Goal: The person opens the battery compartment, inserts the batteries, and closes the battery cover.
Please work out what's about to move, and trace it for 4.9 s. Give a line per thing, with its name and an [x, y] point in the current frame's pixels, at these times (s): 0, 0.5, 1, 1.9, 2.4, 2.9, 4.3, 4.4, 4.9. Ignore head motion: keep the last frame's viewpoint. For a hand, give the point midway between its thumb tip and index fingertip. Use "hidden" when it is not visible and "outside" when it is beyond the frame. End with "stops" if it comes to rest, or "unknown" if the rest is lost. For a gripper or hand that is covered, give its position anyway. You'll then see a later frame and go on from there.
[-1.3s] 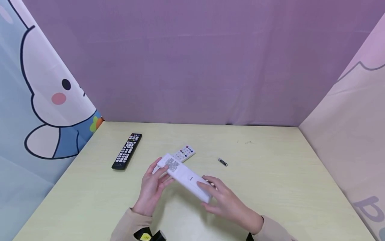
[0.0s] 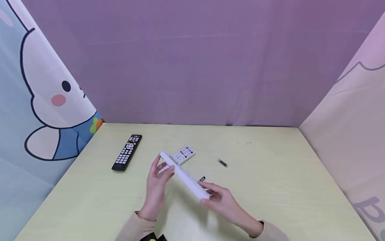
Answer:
white remote with QR code on back: [184, 176] [184, 177] [184, 179] [163, 173] [153, 167] [145, 163] stops
left hand: [165, 161] [167, 162] [168, 163] [155, 156] [152, 150] [151, 148] [156, 150] stops
right hand: [198, 192] [197, 192] [195, 194] [213, 194] [224, 193] [229, 191] [235, 187] stops

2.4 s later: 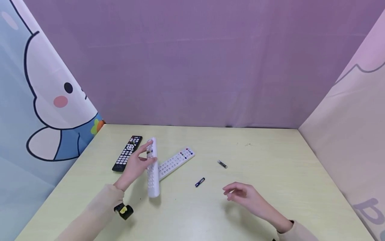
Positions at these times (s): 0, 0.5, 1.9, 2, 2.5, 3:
white remote with QR code on back: [153, 167] [145, 164] stops
right hand: [224, 194] [229, 191] [235, 188] stops

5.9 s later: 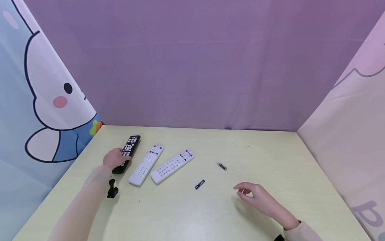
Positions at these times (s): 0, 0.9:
black remote: [127, 155] [133, 143]
left hand: [125, 156] [129, 145]

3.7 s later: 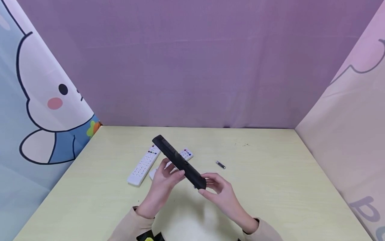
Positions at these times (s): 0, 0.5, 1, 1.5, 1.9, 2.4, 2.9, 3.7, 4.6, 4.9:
black remote: [180, 162] [177, 164] [176, 167] [177, 169] [178, 170] [183, 173] [185, 175] [186, 176] [190, 179] [190, 180]
black battery cover: hidden [193, 181] [193, 182] [193, 182] [194, 183] [200, 189] [200, 191] [201, 192] [205, 192] [206, 192]
left hand: [178, 165] [163, 156] [154, 156] [153, 157] [154, 158] [161, 161] [163, 162] [165, 163] [171, 165] [170, 165]
right hand: [199, 183] [196, 187] [196, 189] [195, 191] [195, 192] [193, 191] [191, 191] [192, 192] [197, 194] [197, 192]

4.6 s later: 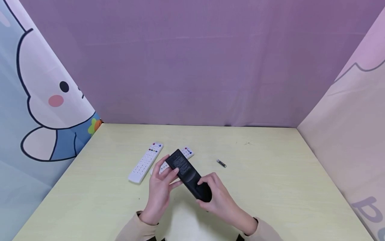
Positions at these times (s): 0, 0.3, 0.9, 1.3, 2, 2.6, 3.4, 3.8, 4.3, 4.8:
black remote: [190, 178] [190, 179] [189, 179] [188, 179] [185, 179] [181, 179] [176, 181] stops
black battery cover: [205, 191] [206, 191] [206, 189] [205, 187] [213, 184] [224, 183] [229, 188] [229, 189] stops
left hand: [171, 164] [170, 163] [167, 163] [166, 163] [163, 164] [158, 165] [153, 167] stops
right hand: [197, 193] [196, 191] [199, 187] [200, 185] [208, 179] [218, 181] [223, 189] stops

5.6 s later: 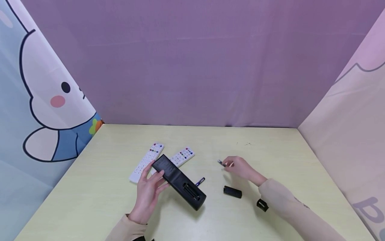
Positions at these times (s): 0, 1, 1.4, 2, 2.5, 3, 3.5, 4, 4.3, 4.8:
black and silver battery: [222, 163] [223, 164] [222, 163] [222, 164] [222, 165] [219, 166] [212, 172] [206, 180] [202, 182] [198, 186]
right hand: [223, 167] [218, 161] [218, 163] [218, 163] [218, 163] [216, 164] [208, 170] [202, 176] [199, 178] [195, 181]

